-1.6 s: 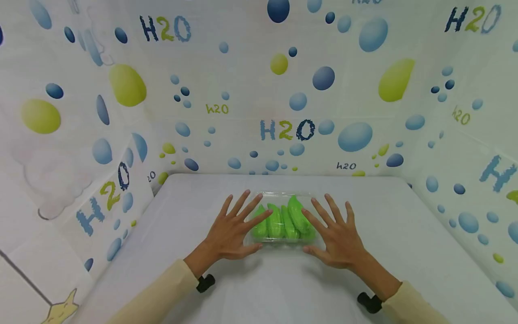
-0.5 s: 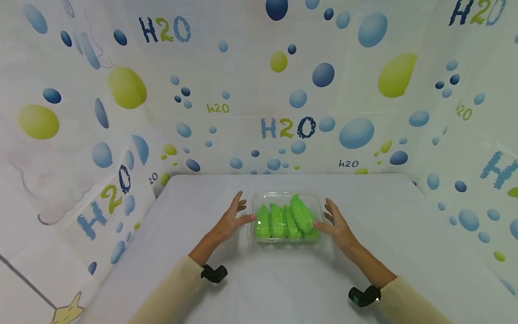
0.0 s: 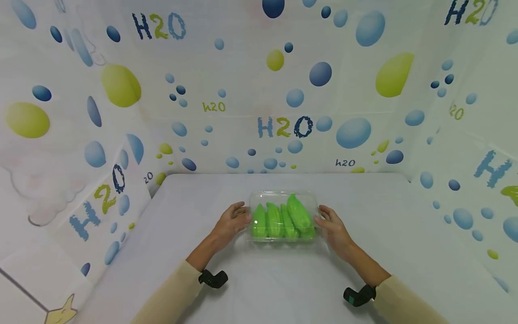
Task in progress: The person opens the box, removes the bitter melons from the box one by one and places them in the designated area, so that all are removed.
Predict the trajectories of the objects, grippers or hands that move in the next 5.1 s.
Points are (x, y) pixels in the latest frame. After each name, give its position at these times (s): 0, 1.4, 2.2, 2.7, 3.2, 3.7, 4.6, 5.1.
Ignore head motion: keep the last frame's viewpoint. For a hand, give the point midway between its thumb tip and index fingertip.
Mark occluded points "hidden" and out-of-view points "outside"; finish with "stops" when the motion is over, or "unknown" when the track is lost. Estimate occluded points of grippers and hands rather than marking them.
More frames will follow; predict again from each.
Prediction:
left hand: (242, 209) (244, 222) (244, 230) (244, 233) (243, 234) (239, 225) (237, 204) (243, 210)
right hand: (313, 211) (307, 223) (306, 229) (310, 235) (305, 234) (313, 218) (312, 189) (319, 177)

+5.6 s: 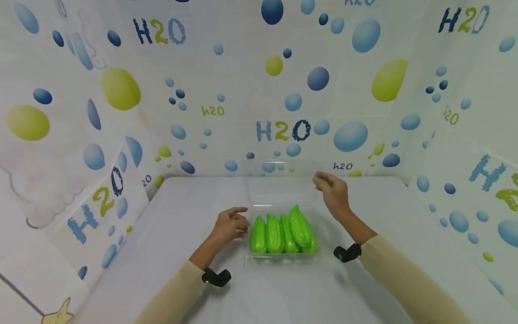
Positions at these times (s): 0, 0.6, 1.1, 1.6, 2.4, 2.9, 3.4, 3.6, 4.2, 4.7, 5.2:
green bitter melon: (300, 228) (300, 228) (300, 228) (300, 228) (300, 228) (300, 228) (300, 228) (300, 228) (289, 224) (285, 223) (286, 221)
left hand: (242, 216) (242, 216) (241, 215) (240, 214) (238, 214) (237, 208) (237, 202) stops
right hand: (308, 176) (305, 185) (303, 191) (302, 196) (300, 199) (302, 195) (293, 203) (290, 206) (286, 212) (279, 216) (280, 211)

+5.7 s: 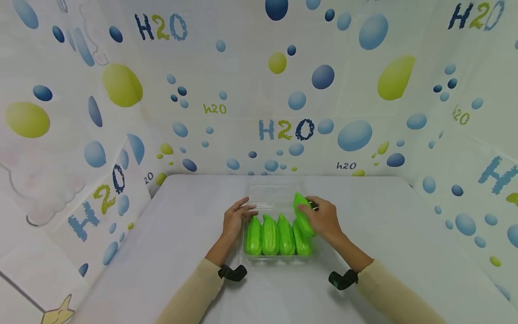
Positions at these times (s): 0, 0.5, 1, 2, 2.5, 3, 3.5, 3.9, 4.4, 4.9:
green bitter melon: (304, 216) (315, 208) (322, 211) (319, 219) (315, 220) (310, 220) (305, 216) stops
right hand: (294, 201) (307, 196) (314, 199) (313, 207) (313, 206) (313, 205) (311, 200) (305, 202) (291, 205) (288, 215)

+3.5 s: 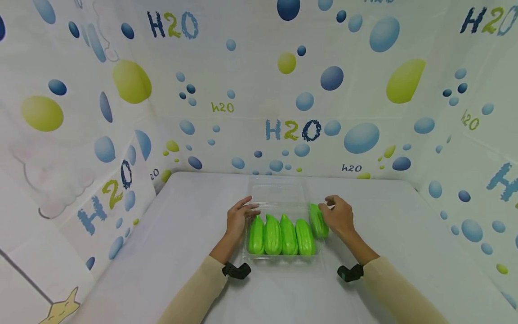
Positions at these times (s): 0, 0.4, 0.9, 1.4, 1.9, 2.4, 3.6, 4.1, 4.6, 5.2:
green bitter melon: (305, 238) (305, 238) (305, 238) (305, 238) (304, 242) (301, 240) (298, 238) (298, 235) (298, 230) (305, 223)
right hand: (317, 202) (310, 203) (297, 206) (294, 216) (292, 226) (293, 222) (288, 224) (288, 218) (288, 212) (292, 205)

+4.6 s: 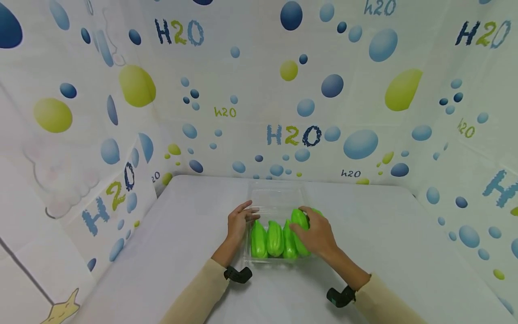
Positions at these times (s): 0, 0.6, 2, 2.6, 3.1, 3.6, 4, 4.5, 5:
green bitter melon: (301, 231) (307, 225) (320, 217) (328, 216) (334, 217) (334, 218) (334, 221) (332, 222) (332, 225)
right hand: (289, 215) (293, 209) (311, 197) (320, 198) (324, 199) (325, 201) (324, 203) (323, 206) (322, 208)

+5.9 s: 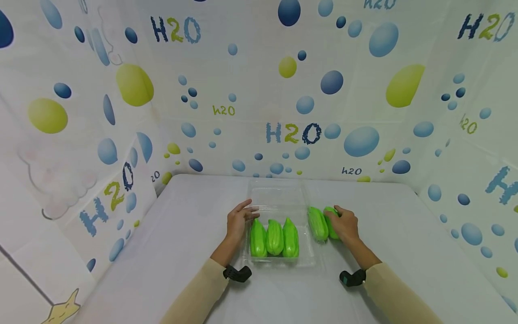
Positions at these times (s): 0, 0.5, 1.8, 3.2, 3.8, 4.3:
right hand: (325, 208) (329, 206) (304, 205) (279, 228) stops

